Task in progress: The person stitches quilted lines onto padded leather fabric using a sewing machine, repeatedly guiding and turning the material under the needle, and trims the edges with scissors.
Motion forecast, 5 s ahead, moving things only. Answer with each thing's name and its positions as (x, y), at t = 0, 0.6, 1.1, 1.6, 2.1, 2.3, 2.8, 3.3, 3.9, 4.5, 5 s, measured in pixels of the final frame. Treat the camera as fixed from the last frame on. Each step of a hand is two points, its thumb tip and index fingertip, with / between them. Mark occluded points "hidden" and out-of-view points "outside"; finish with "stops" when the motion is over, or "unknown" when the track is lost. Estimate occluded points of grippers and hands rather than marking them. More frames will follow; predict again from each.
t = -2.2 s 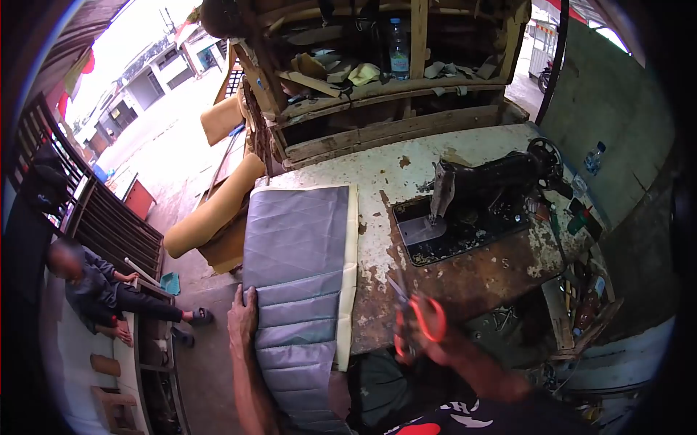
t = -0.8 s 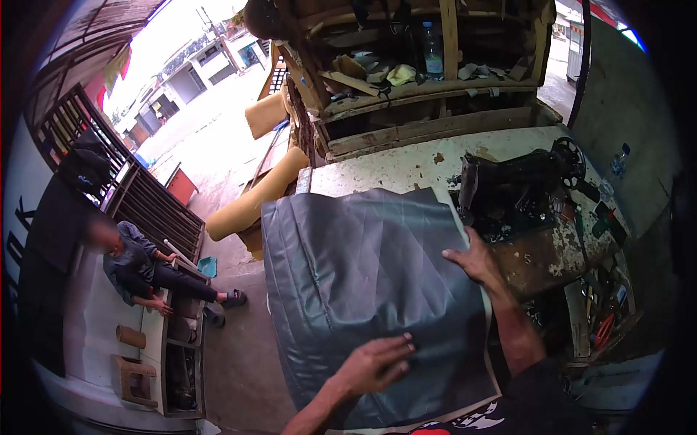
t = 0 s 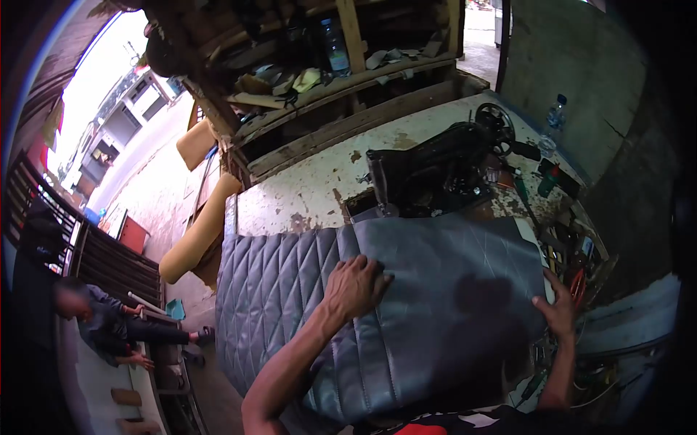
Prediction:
grey quilted leather panel: (387, 313) (377, 320) (387, 300) (381, 305) (383, 305) (375, 298) stops
orange-handled scissors: (578, 281) (578, 281) (578, 281) (571, 283) (586, 274) (508, 322) (545, 278) (565, 290) (568, 298) stops
left hand: (389, 290)/(380, 264) (406, 273)/(400, 244) (408, 261)/(413, 243) (399, 272)/(407, 266) (393, 239)/(392, 236) (402, 241)/(402, 237) (368, 235)/(369, 231) (379, 218)/(377, 216) (353, 171)/(353, 170) (371, 160)/(368, 163) (366, 158)/(364, 158)
right hand: (536, 302)/(546, 269) (401, 206)/(394, 197) (424, 264)/(424, 255) (575, 275)/(585, 264) (579, 274)/(584, 265) (512, 305)/(498, 292) (536, 268)/(553, 256) (551, 245)/(560, 228) (495, 169)/(501, 161) (509, 177)/(505, 174) (512, 189)/(509, 186)

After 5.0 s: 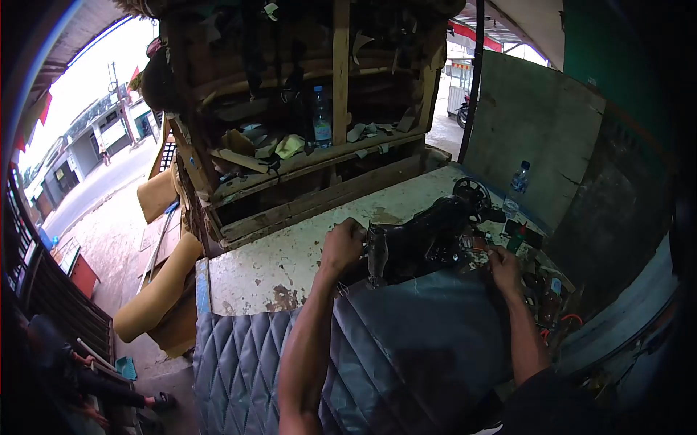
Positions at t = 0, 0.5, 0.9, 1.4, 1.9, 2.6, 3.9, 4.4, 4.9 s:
grey quilted leather panel: (357, 361) (357, 361) (357, 361) (360, 359) (361, 375) stops
left hand: (362, 231)/(358, 231) (350, 218)/(352, 224) (343, 215)/(345, 218) (342, 226)/(342, 229) (369, 287)/(367, 285) stops
right hand: (490, 250)/(486, 248) (490, 253)/(487, 248) (501, 269)/(496, 263) (514, 283)/(512, 275) (442, 308)/(444, 294) unknown

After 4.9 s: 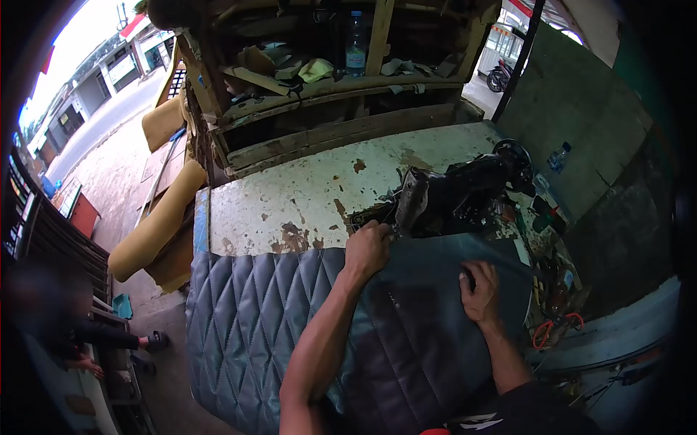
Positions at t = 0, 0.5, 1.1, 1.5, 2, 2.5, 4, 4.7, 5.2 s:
grey quilted leather panel: (362, 332) (362, 332) (362, 333) (362, 332) (361, 332) (361, 332) (365, 330) (370, 326) (386, 329)
left hand: (390, 237)/(388, 234) (390, 237)/(388, 234) (390, 236)/(388, 234) (390, 237)/(388, 235) (391, 237)/(388, 235) (390, 237)/(387, 235) (391, 236)/(388, 233) (392, 235)/(387, 232) (404, 229)/(404, 220)

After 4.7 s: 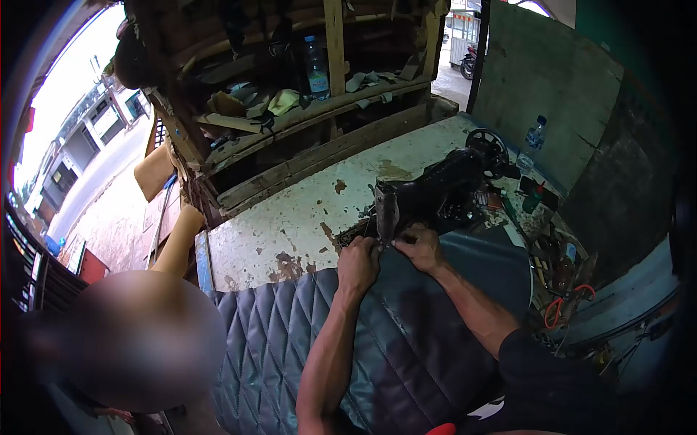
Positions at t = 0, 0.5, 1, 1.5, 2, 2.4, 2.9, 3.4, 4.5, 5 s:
grey quilted leather panel: (372, 337) (384, 338) (397, 330) (404, 321) (399, 323) (396, 325) (396, 326) (398, 323) (402, 315) (393, 305)
left hand: (379, 247)/(375, 245) (385, 240)/(383, 232) (400, 277)/(391, 257) (388, 271)/(385, 269) (398, 279)/(395, 258) (397, 279)/(394, 257) (398, 277)/(395, 257) (397, 278)/(394, 257) (393, 276)/(387, 252) (384, 265)/(372, 242)
right hand: (395, 242)/(397, 239) (426, 220)/(420, 218) (416, 261)/(413, 263) (417, 274)/(415, 274) (429, 267)/(423, 261) (470, 118)/(475, 125) (491, 125)/(489, 140) (430, 214)/(425, 219) (414, 268)/(407, 244) (408, 252)/(400, 231)

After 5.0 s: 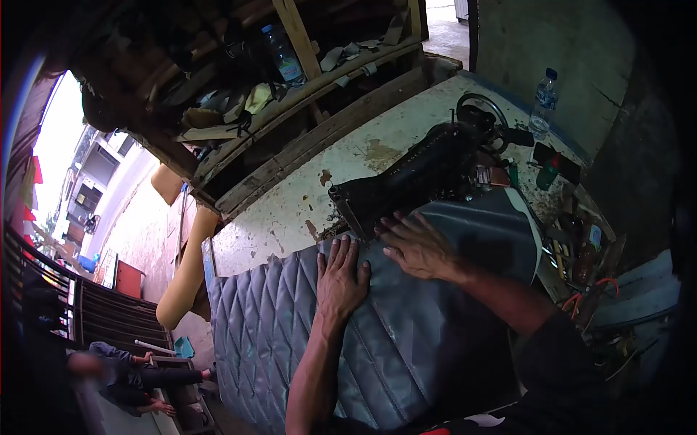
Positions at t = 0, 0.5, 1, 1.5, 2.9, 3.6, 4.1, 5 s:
grey quilted leather panel: (370, 310) (366, 300) (363, 293) (357, 274) (341, 241) (335, 266) (354, 282) (350, 253)
left hand: (365, 265)/(353, 239) (357, 246)/(342, 223) (346, 232)/(336, 217) (335, 217)/(323, 194) (312, 176)/(303, 163) (313, 237)/(298, 219) (307, 278)/(292, 260) (346, 240)/(331, 224)
right hand: (388, 250)/(381, 226) (379, 232)/(376, 218) (373, 219)/(373, 212) (356, 209)/(346, 184) (324, 168)/(321, 155) (387, 246)/(382, 224) (401, 240)/(399, 227) (361, 221)/(356, 193)

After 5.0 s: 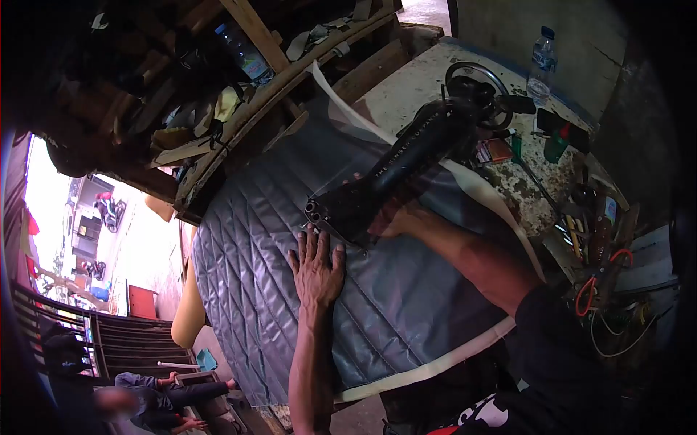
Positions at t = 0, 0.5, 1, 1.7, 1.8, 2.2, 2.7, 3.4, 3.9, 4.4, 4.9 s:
grey quilted leather panel: (346, 259) (334, 238) (326, 219) (316, 220) (313, 221) (310, 218) (306, 215) (276, 217) (253, 276) (270, 334) (274, 310)
sewing machine handwheel: (478, 96) (478, 96) (478, 96) (478, 96) (478, 96) (478, 96) (478, 96) (478, 96) (478, 96) (478, 96) (467, 83)
left hand: (339, 247)/(322, 229) (325, 235)/(310, 213) (314, 217)/(299, 199) unknown
right hand: (353, 222)/(344, 191) (342, 208)/(327, 182) (325, 193)/(317, 171) (309, 180)/(306, 162) (307, 178)/(305, 161) unknown

